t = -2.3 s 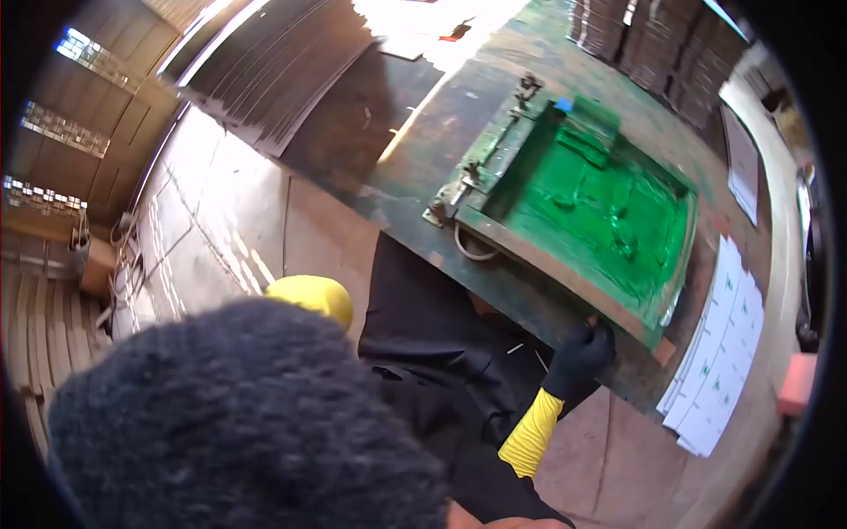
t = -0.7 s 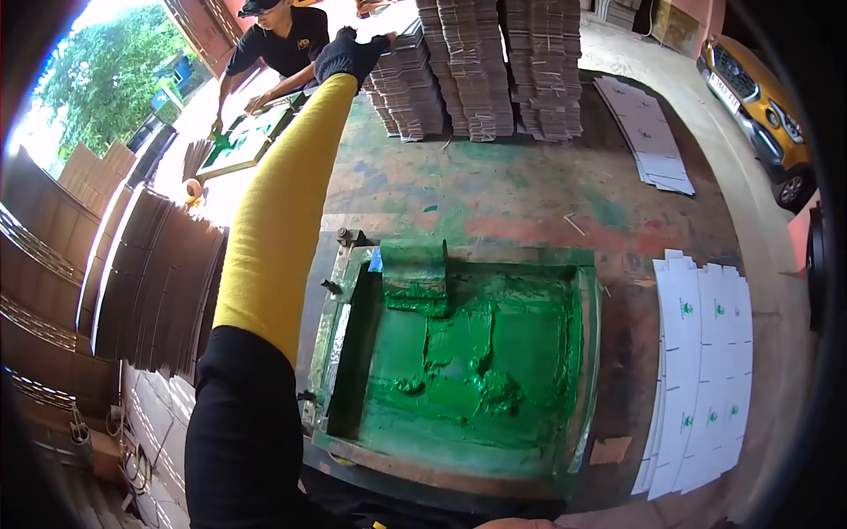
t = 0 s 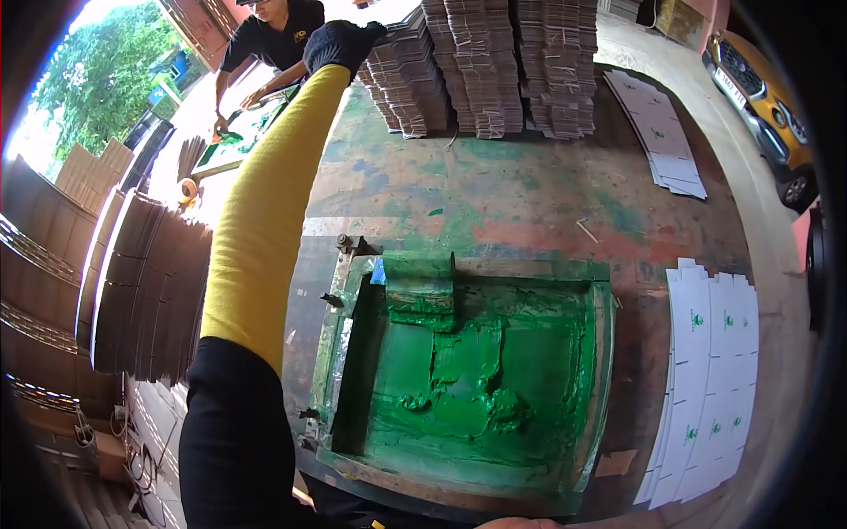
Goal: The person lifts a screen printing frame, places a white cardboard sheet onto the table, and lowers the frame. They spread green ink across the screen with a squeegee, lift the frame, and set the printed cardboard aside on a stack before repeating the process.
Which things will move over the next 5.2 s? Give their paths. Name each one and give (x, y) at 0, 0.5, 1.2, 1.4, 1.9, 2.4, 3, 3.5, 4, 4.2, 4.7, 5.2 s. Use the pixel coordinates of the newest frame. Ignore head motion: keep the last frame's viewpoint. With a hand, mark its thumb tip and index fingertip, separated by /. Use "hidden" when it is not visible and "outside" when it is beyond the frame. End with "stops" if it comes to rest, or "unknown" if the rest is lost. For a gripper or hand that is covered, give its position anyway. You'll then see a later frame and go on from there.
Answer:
bundle of white cardboard sheets: (390, 16) (364, 36) (295, 70) (178, 235) outside (385, 514) outside (365, 527) (371, 523) (381, 524) (402, 514) outside
left hand: (382, 28)/(355, 37) (350, 97)/(310, 90) (274, 125)/(281, 113) (196, 287)/(180, 263) (247, 528)/(240, 500) (277, 483)/(272, 461) (262, 491)/(254, 458) (244, 472)/(260, 451) (246, 467)/(261, 444) (249, 466)/(264, 444) outside outside/(365, 514)
right hand: (535, 443)/(545, 438) (529, 449)/(539, 443) (531, 498)/(542, 495) (533, 506)/(538, 504) outside outside/(567, 499) outside/(536, 528) outside outside/(536, 528) (551, 527)/(534, 528) (547, 526)/(533, 527) outside

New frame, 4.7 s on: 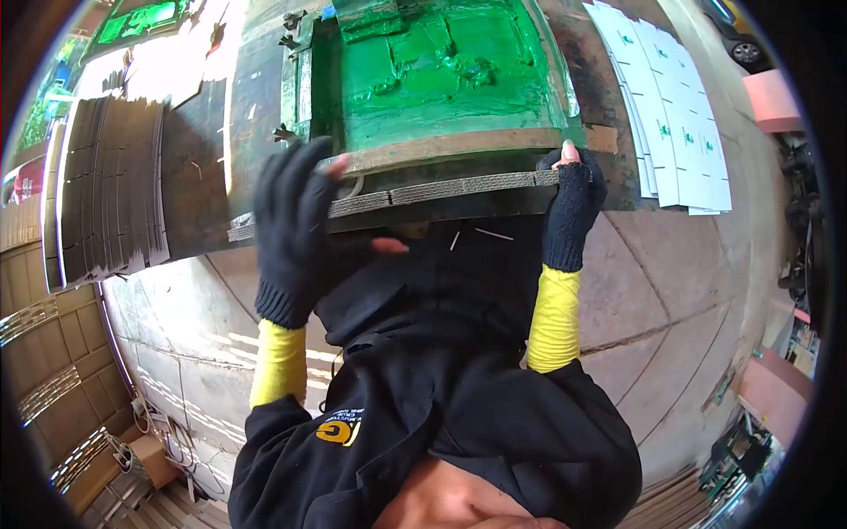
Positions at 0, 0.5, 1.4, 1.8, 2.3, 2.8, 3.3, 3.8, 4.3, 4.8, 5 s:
green-inked screen printing frame: (437, 73) (437, 73) (437, 73) (440, 52) (366, 13) (258, 31) (263, 32) (261, 17) (268, 32) (248, 26) (246, 27)
yellow tape roll: (347, 186) (347, 186) (347, 186) (347, 186) (347, 186) (347, 186) (347, 186) (347, 186) (347, 186) (379, 172) (559, 172)
bundle of white cardboard sheets: (410, 194) (434, 206) (655, 184) (705, 147) (580, 81) (451, 52) (443, 59) (445, 58) (434, 61) (471, 65) (471, 65)
left hand: (386, 216)/(334, 146) (379, 218)/(367, 185) (496, 129)/(466, 74) (496, 156)/(473, 118) (376, 124)/(344, 106) (281, 118)/(264, 90) (281, 117)/(267, 90) (273, 116)/(261, 89) (268, 116)/(258, 90) (242, 126)/(235, 100) (243, 119)/(234, 95)
right hand: (568, 145)/(555, 161) (577, 154)/(564, 170) (753, 307)/(752, 289) (767, 239)/(764, 232) (712, 137)/(673, 112) (550, 48)/(561, 53) (536, 49)/(561, 51) (532, 51)/(563, 53) (535, 41)/(566, 41) (382, 205)/(392, 176) (551, 188)/(569, 175)

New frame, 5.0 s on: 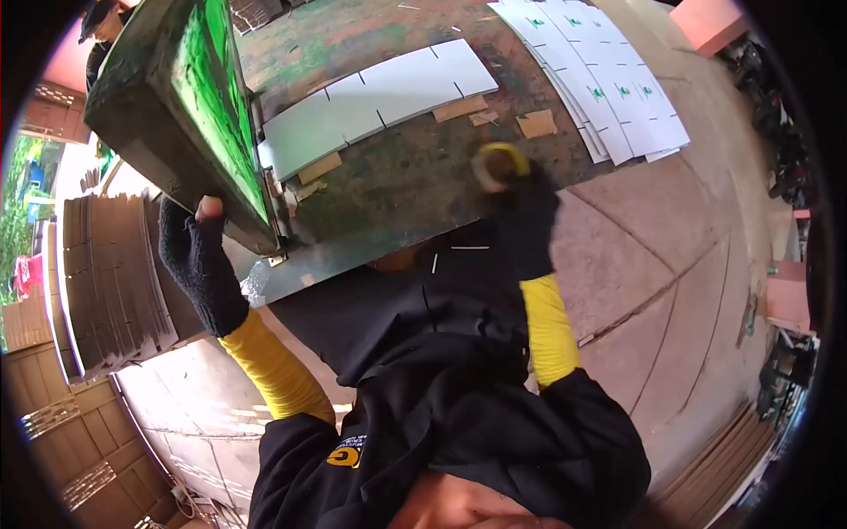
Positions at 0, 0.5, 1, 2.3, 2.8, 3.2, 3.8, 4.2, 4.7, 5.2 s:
green-inked screen printing frame: (196, 116) (289, 70) (368, 106) (335, 117) (333, 121) stops
green squeegee: (275, 64) (275, 64) (275, 64) (274, 77) (265, 80) (265, 83) (304, 53) (334, 57) (359, 98) (293, 68)
yellow tape roll: (500, 167) (530, 165) (556, 164) stops
bundle of white cardboard sheets: (377, 99) (387, 91) (473, 59) hidden hidden hidden hidden hidden hidden hidden
left hand: (207, 194)/(197, 177) (286, 171)/(251, 156) (433, 179)/(411, 154) (458, 161)/(426, 149) stops
right hand: (496, 183)/(510, 165) (502, 98)/(505, 77) (501, 89)/(494, 76) (280, 82)/(280, 46) (283, 86)/(279, 59) (295, 88)/(308, 55) (344, 45)/(371, 23) (365, 64)/(384, 35) (385, 103)/(408, 74) (313, 49)/(345, 35)

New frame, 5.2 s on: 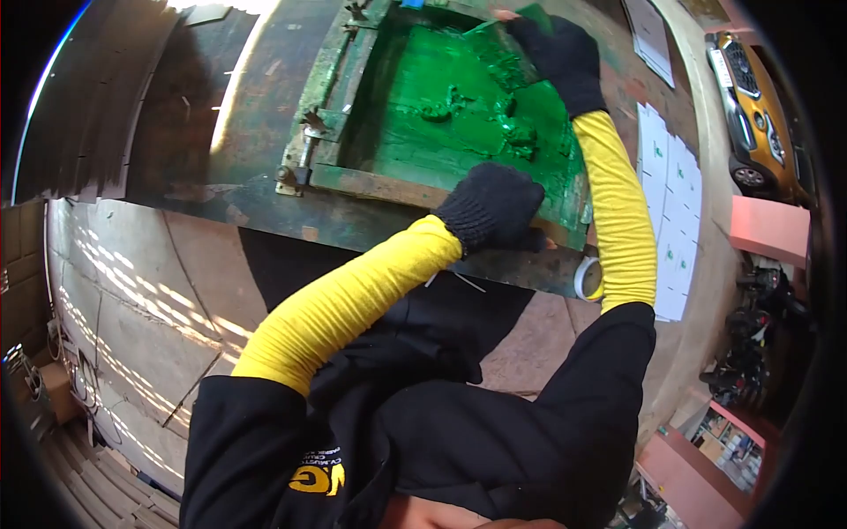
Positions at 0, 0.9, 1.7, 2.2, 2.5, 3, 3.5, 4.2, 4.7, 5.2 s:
green-inked screen printing frame: (463, 112) (457, 115) (456, 108) (466, 108) (462, 107) (499, 118) (568, 145) (572, 146) (578, 105) (589, 77)
green squeegee: (510, 40) (392, 84) outside (442, 4) outside (516, 19) stops
left hand: (546, 247)/(520, 205) (555, 234)/(537, 197) (544, 245)/(517, 210) (543, 245)/(519, 210) (543, 242)/(524, 208) (547, 257)/(538, 219) (569, 253)/(556, 225) (536, 178)/(519, 135) (527, 163)/(492, 115) (509, 154)/(473, 111)
right hand: (508, 22)/(538, 34) (366, 96)/(412, 71) outside outside outside (663, 129)/(652, 143) (583, 160)/(588, 157) (581, 168)/(600, 172) (593, 175)/(611, 177) (603, 148)/(616, 150)

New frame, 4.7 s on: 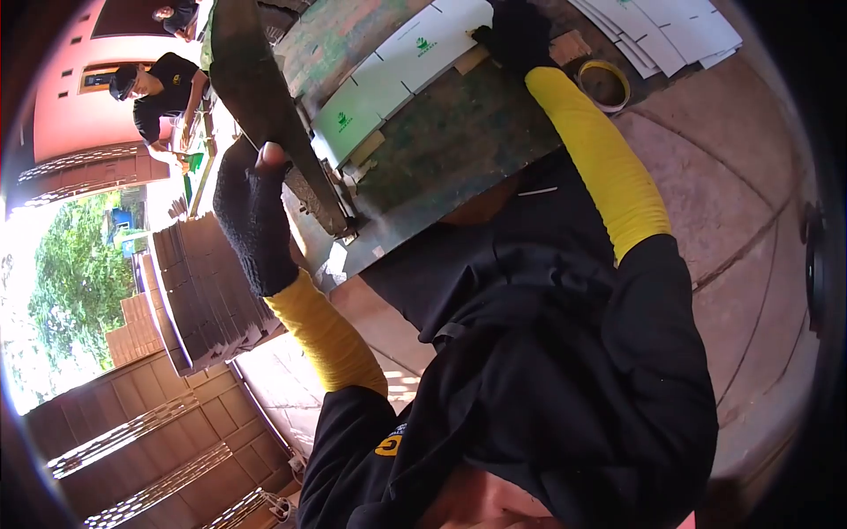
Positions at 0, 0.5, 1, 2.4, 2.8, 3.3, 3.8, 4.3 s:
green-inked screen printing frame: (265, 99) (246, 97) (233, 94) (260, 83) (304, 61) (376, 89) (371, 104) (365, 102)
green squeegee: (260, 88) (260, 88) (260, 88) (260, 88) (260, 88) (260, 88) (260, 88) (300, 80)
white cardboard sheet with green logos: (400, 70) (401, 66) (473, 77) outside stops
left hand: (270, 146)/(264, 145) (261, 155)/(255, 155) (252, 166)/(248, 158) (267, 148)/(269, 154) (379, 108)/(354, 108) (488, 116)/(456, 111) (480, 111)/(452, 99) (479, 115)/(451, 99)
right hand: (472, 27)/(489, 8) (473, 1)/outside (632, 27)/(620, 20) (564, 18)/(567, 1) (510, 32)/(497, 19) (511, 28)/(503, 24) outside (308, 71)/(298, 41)

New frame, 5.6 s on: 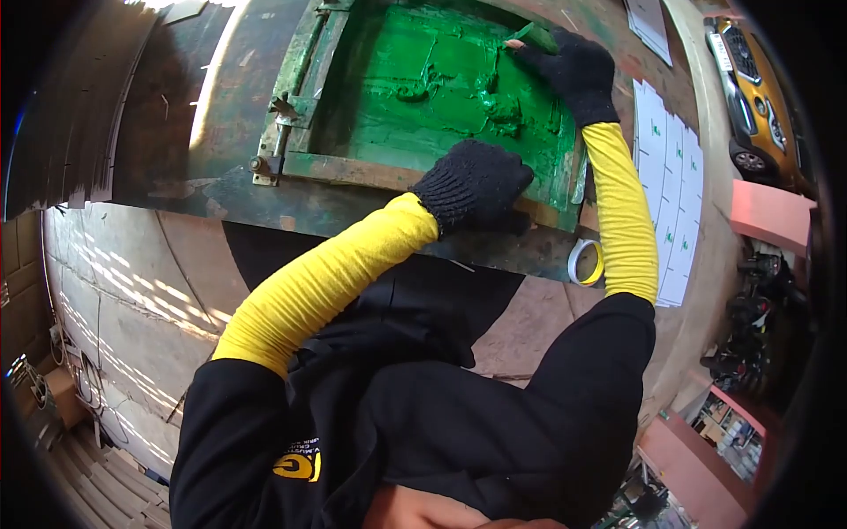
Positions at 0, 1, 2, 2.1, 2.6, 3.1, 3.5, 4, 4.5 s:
green-inked screen printing frame: (443, 93) (441, 86) (432, 92) (434, 88) (444, 81) (487, 95) (620, 138) (598, 104) (543, 54)
green squeegee: (533, 53) outside (337, 0) outside outside stops
white cardboard sheet with green logos: hidden hidden hidden hidden hidden hidden (572, 111) (497, 85) (487, 79)
left hand: (524, 226)/(506, 186) (524, 228)/(516, 189) (516, 230)/(509, 194) (519, 227)/(509, 191) (524, 228)/(512, 191) (551, 240)/(532, 198) (566, 230)/(543, 197) (544, 186)/(493, 133) (492, 133)/(415, 84)
right hand: (512, 52)/(548, 43) (362, 6)/outside outside outside outside (615, 122)/(615, 129) (556, 135)/(595, 133) (556, 128)/(597, 129) (582, 117)/(618, 121)

